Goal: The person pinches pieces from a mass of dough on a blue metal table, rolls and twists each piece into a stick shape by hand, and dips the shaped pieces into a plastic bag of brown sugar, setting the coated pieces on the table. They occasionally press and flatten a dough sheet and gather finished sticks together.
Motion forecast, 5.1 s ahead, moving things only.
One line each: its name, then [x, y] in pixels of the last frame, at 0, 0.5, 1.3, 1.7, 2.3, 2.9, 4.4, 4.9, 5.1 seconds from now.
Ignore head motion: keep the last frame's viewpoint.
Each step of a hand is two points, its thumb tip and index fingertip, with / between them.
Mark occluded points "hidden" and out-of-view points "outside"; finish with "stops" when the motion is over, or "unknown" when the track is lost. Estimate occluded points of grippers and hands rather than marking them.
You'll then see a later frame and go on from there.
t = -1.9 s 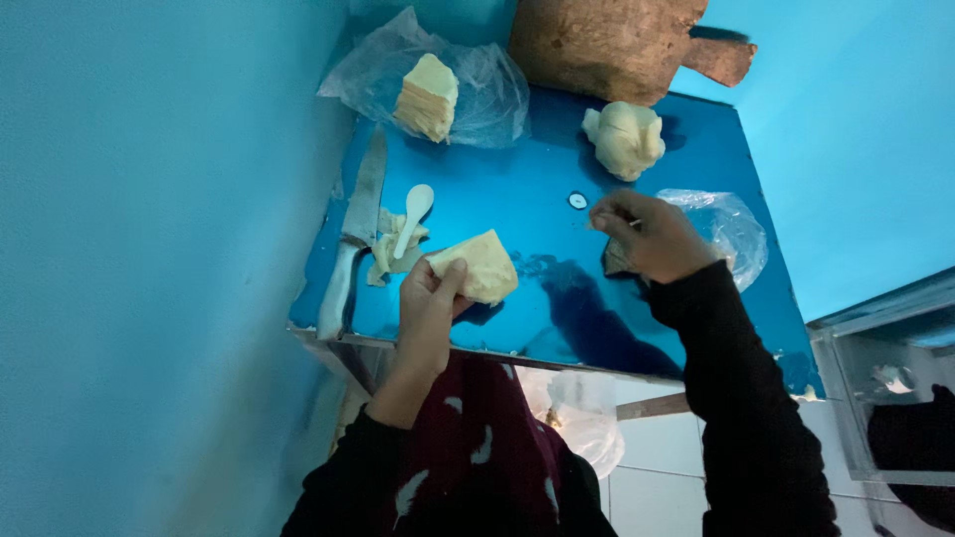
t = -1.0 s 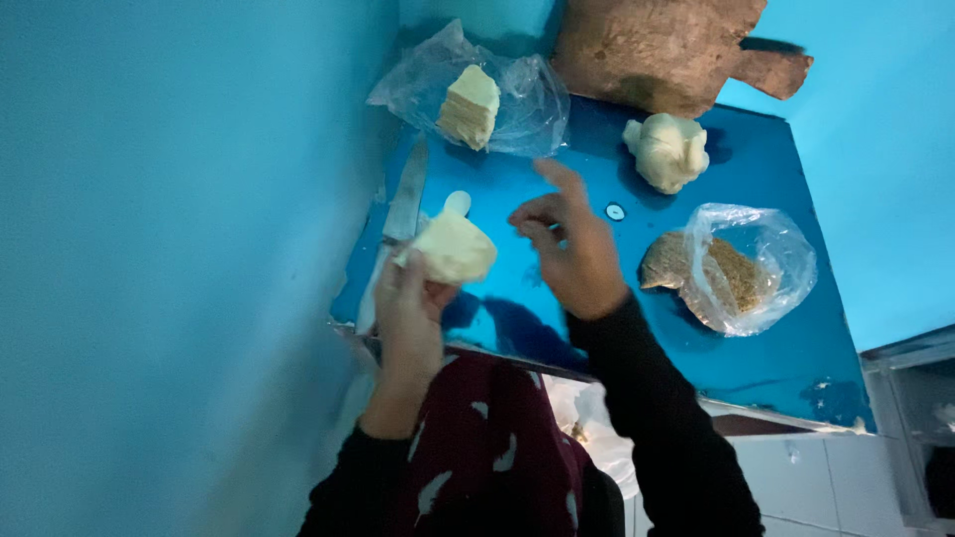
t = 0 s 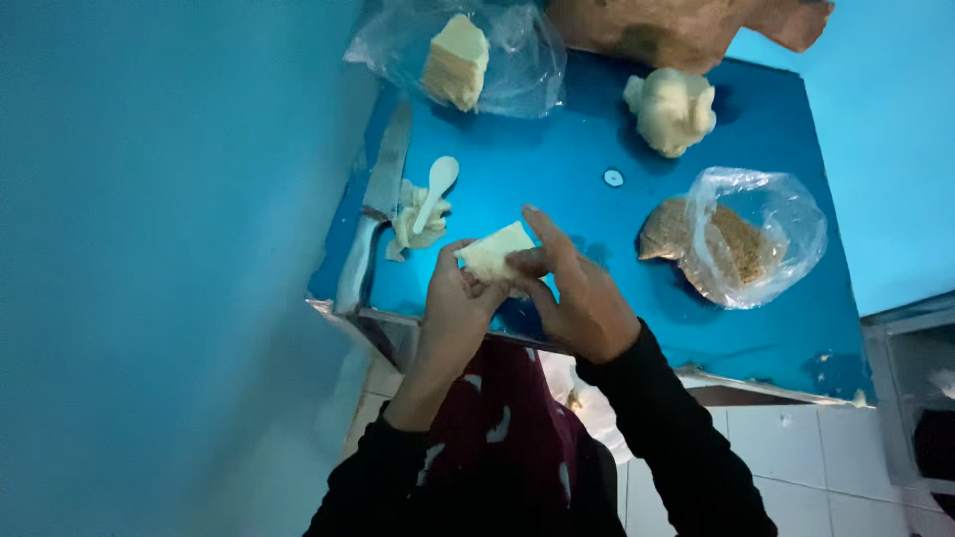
small stack of triangular dough sheets: [497, 255] [503, 271] [491, 237] stops
thin dough wrapper: hidden hidden [693, 178] [579, 266] [583, 276] [567, 280] [567, 280] [567, 280] [575, 281]
left hand: [508, 279]/[481, 244] [516, 290]/[491, 254] [480, 248]/[461, 224] [539, 304]/[539, 279] [563, 336]/[560, 300] [558, 340]/[555, 304] [535, 292]/[523, 289] [540, 290]/[529, 284] [545, 294]/[540, 285]
right hand: [520, 285]/[531, 209] [522, 282]/[534, 235] [700, 200]/[767, 150] [592, 313]/[600, 242] [630, 294]/[595, 259] [612, 274]/[583, 240] [560, 293]/[553, 248] [589, 296]/[594, 237] [601, 297]/[625, 228]

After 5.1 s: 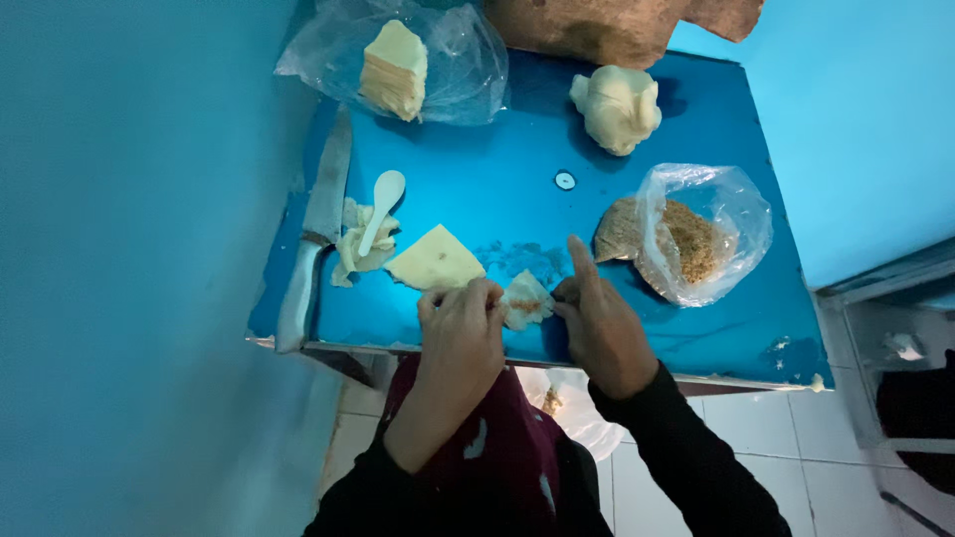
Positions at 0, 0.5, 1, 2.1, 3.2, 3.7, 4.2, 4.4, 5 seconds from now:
thin dough wrapper: [525, 301] [529, 296] [523, 287] [526, 293] [525, 285] [591, 297] [615, 302] stops
bag of pale dough: [618, 107] [618, 107] [618, 107] [618, 107] [618, 107] [618, 107] [618, 107] [619, 106] [620, 296]
left hand: [503, 310]/[497, 301] [513, 329]/[519, 312] [500, 304]/[514, 292] [495, 303]/[504, 300] [525, 315]/[507, 261] [476, 316]/[465, 260] [502, 341]/[497, 292] [493, 334]/[490, 292] [633, 323]/[601, 219]
right hand: [561, 307]/[577, 237] [554, 306]/[561, 236] [535, 305]/[533, 230] [540, 313]/[537, 249] [569, 315]/[544, 259] [604, 299]/[604, 248] [625, 114]/outside [635, 103]/[738, 11] [661, 247]/[715, 112]

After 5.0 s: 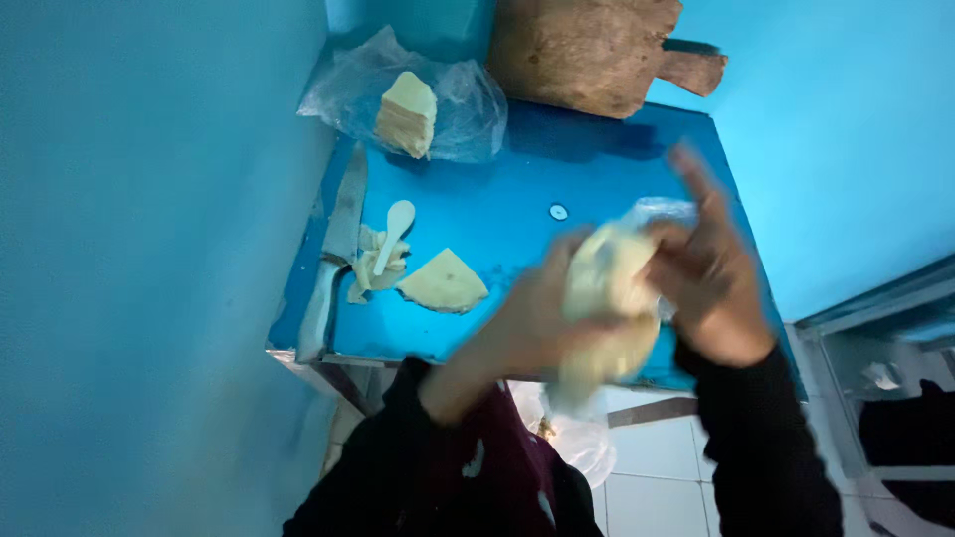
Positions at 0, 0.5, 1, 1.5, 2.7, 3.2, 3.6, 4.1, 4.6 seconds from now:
bag of pale dough: [609, 309] [556, 477] [550, 483] [530, 477] [818, 477] [818, 452] [828, 461] [812, 451] [834, 457]
left hand: [620, 329]/[591, 243] [574, 447]/[568, 422] [568, 450]/[563, 438] [549, 454]/[528, 414] [527, 491]/[540, 471] [523, 490]/[536, 475] [529, 490]/[543, 475] [533, 495]/[546, 483] [542, 504]/[549, 489]
right hand: [643, 266]/[682, 156] [584, 451]/[626, 400] [584, 457]/[637, 402] [542, 491]/[564, 408] [791, 405]/[800, 425] [781, 386]/[789, 399] [788, 399]/[804, 422] [802, 416]/[791, 389] [800, 396]/[807, 386]

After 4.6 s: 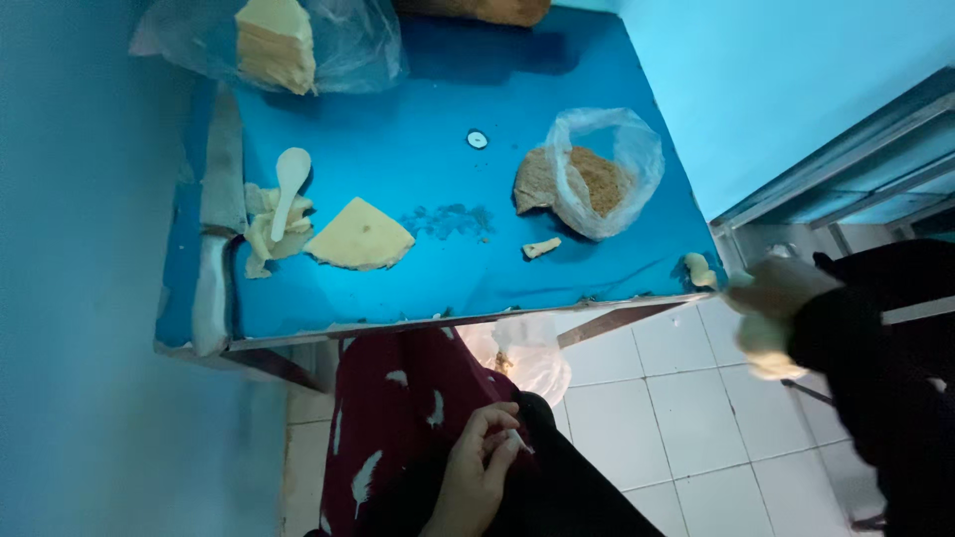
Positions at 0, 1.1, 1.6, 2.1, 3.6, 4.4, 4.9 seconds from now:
bag of pale dough: [764, 331] [443, 79] stops
left hand: [510, 440]/[515, 424] [377, 311]/[365, 282] [341, 261]/[310, 232] [344, 236]/[307, 212] [415, 291]/[418, 286] [440, 325]/[432, 298] [433, 327]/[424, 304]
right hand: [730, 283]/[736, 273] [480, 54]/outside [368, 231]/[357, 197] [373, 236]/[350, 177] [462, 283]/[465, 217] [724, 352]/[717, 302] [683, 294]/[684, 277]

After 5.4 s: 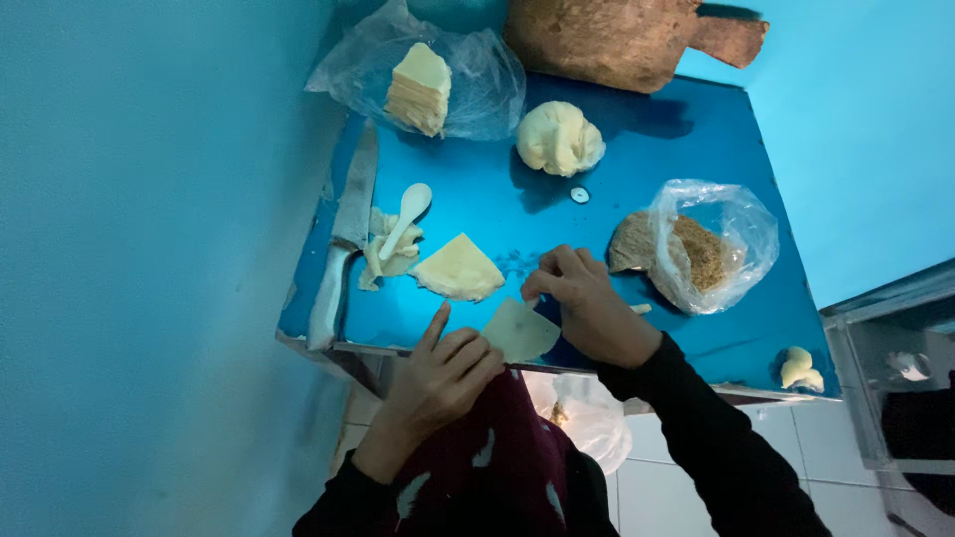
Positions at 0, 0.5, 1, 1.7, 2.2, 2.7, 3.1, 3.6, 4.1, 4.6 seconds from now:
left hand: [497, 367]/[494, 356] [483, 366]/[486, 358] [500, 311]/[493, 304] [506, 335]/[517, 328] [497, 343]/[506, 340] [491, 342]/[497, 342] [490, 343]/[497, 344] [503, 350]/[520, 332] [507, 336]/[525, 334] [521, 351]/[516, 342]
right hand: [556, 298]/[531, 300] [539, 328]/[502, 295] [534, 344]/[537, 295] [710, 254]/[741, 212] [669, 255]/[677, 248] [559, 346]/[536, 301] [562, 364]/[565, 300] [573, 357]/[541, 325] [544, 372]/[552, 306] [549, 339]/[553, 278]

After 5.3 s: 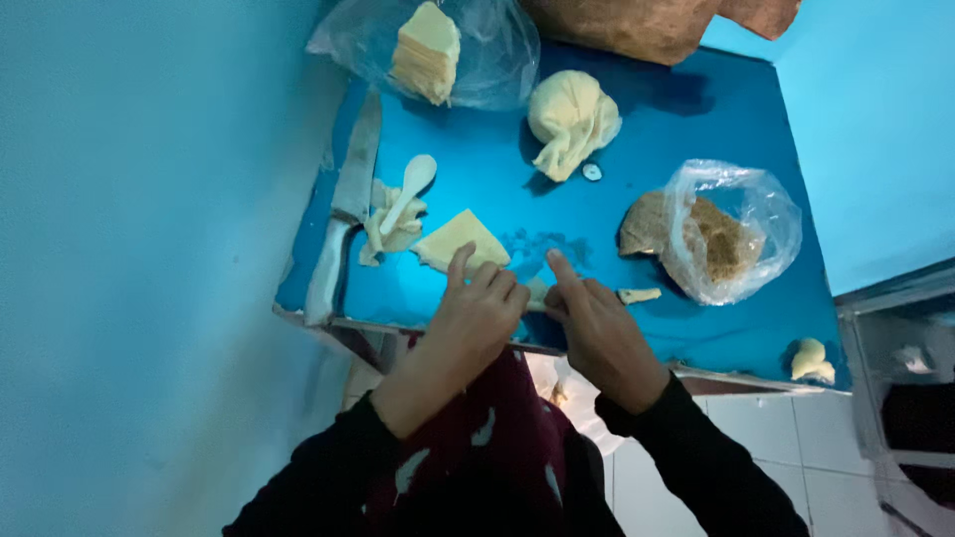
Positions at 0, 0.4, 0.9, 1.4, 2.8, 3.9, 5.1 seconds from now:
thin dough wrapper: [537, 295] [537, 306] [545, 290] [643, 278] stops
thin dough wrapper: hidden hidden hidden hidden [459, 237] [552, 295] [547, 295]
left hand: [505, 308]/[511, 304] [517, 322]/[511, 325] [546, 326]/[535, 257] [493, 308]/[493, 268] [457, 257]/[418, 214] [519, 328]/[524, 312] [518, 311]/[507, 295]
right hand: [557, 318]/[556, 255] [566, 321]/[558, 263] [583, 321]/[562, 252] [684, 304]/[683, 256] [480, 230]/[483, 200] [572, 284]/[531, 258] [701, 171]/[728, 141]

